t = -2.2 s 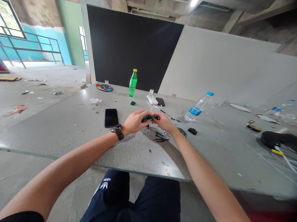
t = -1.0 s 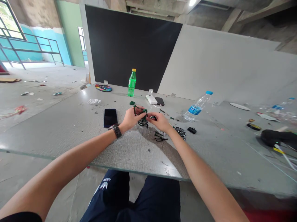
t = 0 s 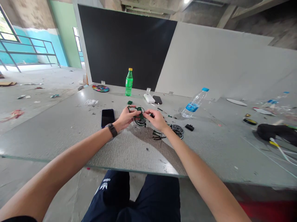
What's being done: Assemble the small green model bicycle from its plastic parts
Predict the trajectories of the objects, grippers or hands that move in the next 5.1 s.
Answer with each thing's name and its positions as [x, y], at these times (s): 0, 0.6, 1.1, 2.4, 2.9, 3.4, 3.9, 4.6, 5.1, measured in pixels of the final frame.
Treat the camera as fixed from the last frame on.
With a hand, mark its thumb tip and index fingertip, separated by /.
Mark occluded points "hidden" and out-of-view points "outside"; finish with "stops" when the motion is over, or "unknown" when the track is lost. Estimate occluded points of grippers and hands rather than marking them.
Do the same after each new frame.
left hand: [141, 111]/[136, 106] [143, 115]/[138, 107] [142, 111]/[138, 106] [141, 112]/[136, 108] [141, 111]/[136, 107] [141, 112]/[137, 110] [144, 116]/[143, 111] [144, 114]/[142, 109] [143, 114]/[141, 109]
right hand: [143, 113]/[143, 116] [144, 111]/[144, 112] [143, 113]/[143, 114] [163, 118]/[160, 113] [154, 117]/[152, 116] [152, 119]/[152, 119] [145, 111]/[142, 110] [143, 114]/[143, 113] [152, 111]/[150, 112]

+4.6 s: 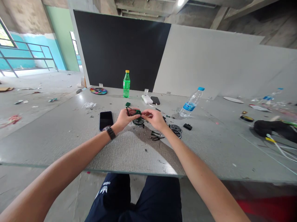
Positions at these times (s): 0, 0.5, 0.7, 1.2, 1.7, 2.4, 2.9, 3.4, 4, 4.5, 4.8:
green model bicycle frame: [136, 113] [136, 114] [135, 114] [134, 114] [134, 114] [135, 115] [134, 114] [132, 111] [128, 108] [130, 110] [130, 110]
black spoked model wheel: [175, 129] [175, 129] [175, 129] [175, 129] [175, 129] [175, 129] [173, 130] [171, 122] [132, 131] [133, 134] [133, 134]
left hand: [141, 115]/[139, 110] [140, 115]/[138, 111] [139, 114]/[137, 112] [138, 112]/[134, 110] [137, 112]/[133, 110] [137, 113]/[134, 110] [137, 113]/[133, 110] [135, 110]/[131, 108] [131, 105]/[127, 104] [132, 107]/[128, 106] [132, 108]/[129, 107]
right hand: [141, 115]/[141, 115] [150, 112]/[147, 113] [147, 116]/[145, 116] [140, 126]/[137, 120] [143, 117]/[140, 118] [146, 121]/[142, 119] [171, 135]/[171, 130] [166, 122]/[167, 118] [130, 132]/[130, 126] [158, 116]/[157, 117] [160, 123]/[159, 123]

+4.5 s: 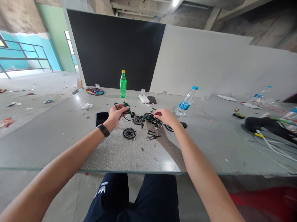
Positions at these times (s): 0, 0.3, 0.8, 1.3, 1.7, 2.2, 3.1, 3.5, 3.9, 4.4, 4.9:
right hand: [154, 115]/[153, 116] [157, 122]/[156, 122] [155, 128]/[155, 128] [164, 117]/[162, 117] [164, 122]/[162, 121] [160, 123]/[159, 120] [152, 116]/[150, 112] [151, 117]/[149, 116] [157, 117]/[156, 116] [155, 123]/[155, 122] [146, 120]/[144, 116]

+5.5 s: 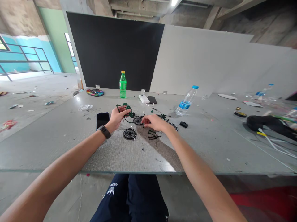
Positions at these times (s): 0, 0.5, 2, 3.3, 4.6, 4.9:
right hand: [145, 126]/[142, 125] [151, 123]/[148, 121] [169, 136]/[171, 130] [130, 133]/[128, 132] [127, 133]/[129, 129] [132, 129]/[130, 123]

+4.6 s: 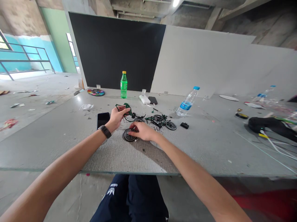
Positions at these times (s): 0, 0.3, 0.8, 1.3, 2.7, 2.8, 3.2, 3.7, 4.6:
green model bicycle frame: [128, 111] [127, 111] [132, 115] [135, 117] [134, 115] stops
black spoked model wheel: [130, 135] [134, 130] [141, 116] [141, 117] [143, 116] [142, 116] [138, 119] stops
left hand: [130, 108]/[126, 107] [129, 108]/[125, 107] [136, 114]/[132, 112] [138, 116]/[135, 114] [137, 114]/[133, 111] [137, 113]/[133, 110] [136, 113]/[133, 110] [136, 113]/[133, 111] [137, 114]/[135, 113]
right hand: [128, 134]/[130, 130] [132, 129]/[131, 124] [142, 113]/[140, 114] [138, 117]/[137, 115] [141, 114]/[141, 112] [140, 115]/[140, 113] [138, 119]/[138, 113] [137, 119]/[137, 113] [138, 116]/[138, 112]

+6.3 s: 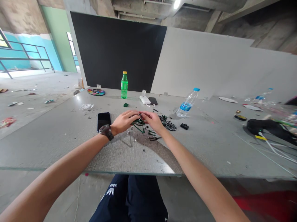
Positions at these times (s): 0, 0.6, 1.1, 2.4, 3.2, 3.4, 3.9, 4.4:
left hand: [135, 122]/[142, 119] [130, 120]/[137, 119] [131, 122]/[139, 118] [131, 121]/[140, 119] [135, 123]/[138, 118] [133, 121]/[136, 116] stops
right hand: [141, 114]/[138, 113] [153, 114]/[151, 114] [145, 121]/[143, 120] [153, 120]/[151, 119] [154, 127]/[154, 127] [163, 118]/[161, 118] [167, 120]/[163, 117] [167, 122]/[162, 118]

